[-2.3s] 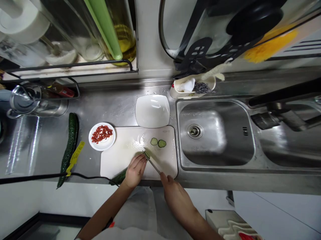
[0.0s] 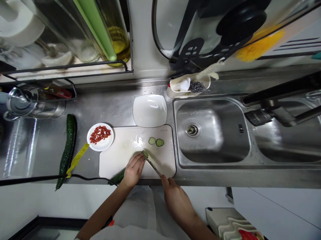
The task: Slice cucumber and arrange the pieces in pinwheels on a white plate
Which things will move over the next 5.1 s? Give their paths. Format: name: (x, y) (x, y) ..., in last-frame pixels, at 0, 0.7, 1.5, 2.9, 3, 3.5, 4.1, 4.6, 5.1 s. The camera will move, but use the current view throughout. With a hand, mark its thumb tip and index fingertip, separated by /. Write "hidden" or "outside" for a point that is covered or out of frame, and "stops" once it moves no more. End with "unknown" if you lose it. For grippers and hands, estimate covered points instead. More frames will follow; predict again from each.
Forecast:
kitchen knife: (154, 167) (154, 167) (151, 163) (150, 149) (157, 150) (154, 155) (161, 169) (162, 165) (151, 164)
right hand: (171, 188)/(162, 179) (171, 187)/(162, 179) (166, 179)/(159, 176) (163, 167)/(156, 160) (167, 165)/(162, 159) (168, 172)/(161, 159) (180, 188)/(171, 181) (176, 182)/(170, 174) (167, 185)/(158, 172)

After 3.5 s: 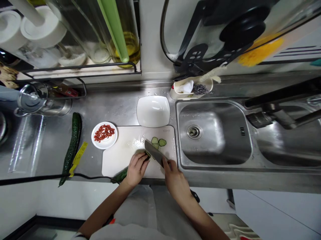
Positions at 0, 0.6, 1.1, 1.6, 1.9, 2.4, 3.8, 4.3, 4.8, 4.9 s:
kitchen knife: (156, 154) (163, 169) (164, 164) (154, 163) (154, 165) (154, 165) (151, 160) (149, 156) (147, 153) (146, 153)
right hand: (170, 172)/(163, 159) (182, 187)/(173, 181) (178, 182)/(172, 174) (169, 184)/(160, 171) (170, 185)/(161, 173) (171, 185)/(161, 173) (164, 175)/(159, 173) (161, 170)/(156, 169) (159, 167)/(154, 165) (158, 167)/(154, 165)

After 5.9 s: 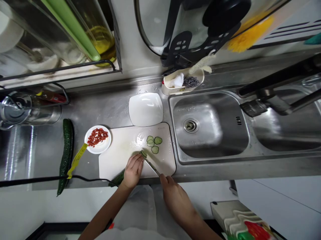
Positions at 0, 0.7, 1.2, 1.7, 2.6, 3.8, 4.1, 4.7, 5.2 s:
kitchen knife: (153, 167) (152, 166) (151, 164) (148, 159) (144, 155) (161, 164) (157, 159) (152, 166) (153, 167)
left hand: (141, 162)/(145, 157) (141, 162)/(145, 157) (141, 162)/(145, 157) (141, 162)/(145, 157) (141, 162)/(145, 156) (158, 152)/(159, 145) (140, 158)/(142, 151) (141, 163)/(144, 156) (141, 162)/(144, 156)
right hand: (170, 186)/(161, 180) (169, 183)/(160, 177) (165, 179)/(159, 177) (163, 175)/(157, 173) (157, 168)/(152, 167) (169, 173)/(163, 161) (168, 176)/(164, 167) (170, 186)/(159, 173) (170, 188)/(160, 175)

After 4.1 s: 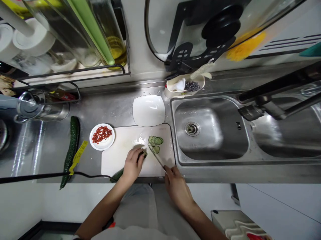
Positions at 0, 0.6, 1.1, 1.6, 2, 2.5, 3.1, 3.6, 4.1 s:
kitchen knife: (158, 159) (153, 164) (153, 166) (153, 166) (153, 165) (152, 163) (150, 161) (148, 158) (146, 155)
right hand: (168, 174)/(164, 166) (169, 184)/(160, 172) (170, 186)/(160, 174) (170, 185)/(160, 174) (169, 182)/(160, 175) (168, 179)/(159, 175) (165, 176)/(158, 174) (161, 174)/(156, 171) (159, 170)/(154, 167)

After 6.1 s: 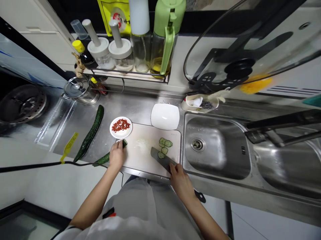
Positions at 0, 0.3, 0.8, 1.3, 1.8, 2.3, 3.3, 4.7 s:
kitchen knife: (164, 160) (164, 161) (168, 165) (161, 164) (159, 161) (156, 160) (158, 165) (160, 170)
round cucumber slice: (161, 155) (161, 156) (161, 157) (152, 149) (149, 149) (148, 149) (149, 149) (135, 139)
left hand: (124, 148)/(122, 140) (154, 160)/(157, 159) (160, 161)/(159, 163) (150, 148)/(153, 148) (145, 148)/(148, 148) (145, 148)/(147, 147) (146, 148)/(147, 148) (163, 151)/(161, 149)
right hand: (176, 173)/(171, 165) (177, 174)/(171, 167) (178, 175)/(171, 167) (176, 178)/(169, 173) (168, 174)/(164, 172) (164, 172)/(161, 168) (171, 183)/(164, 175) (170, 182)/(164, 174)

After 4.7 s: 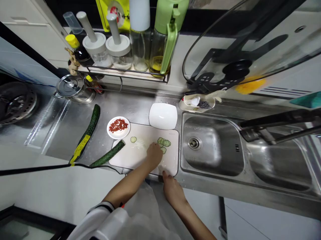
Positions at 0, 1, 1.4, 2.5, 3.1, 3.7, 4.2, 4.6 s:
kitchen knife: (159, 169) (158, 166) (157, 160) (156, 158) (158, 161) (158, 162) (157, 161) (161, 168)
round cucumber slice: (163, 150) (153, 149) (148, 149) (148, 149) (145, 147) hidden hidden hidden
left hand: (161, 150)/(159, 148) (150, 149)/(152, 148) (144, 148)/(145, 147) (144, 148)/(145, 147) (142, 146)/(143, 147) (131, 139)/(131, 139) (148, 141)/(149, 139) (164, 145)/(163, 141)
right hand: (169, 181)/(163, 173) (173, 183)/(166, 178) (168, 175)/(163, 171) (167, 172)/(161, 166) (173, 180)/(165, 175) (173, 179)/(165, 174) stops

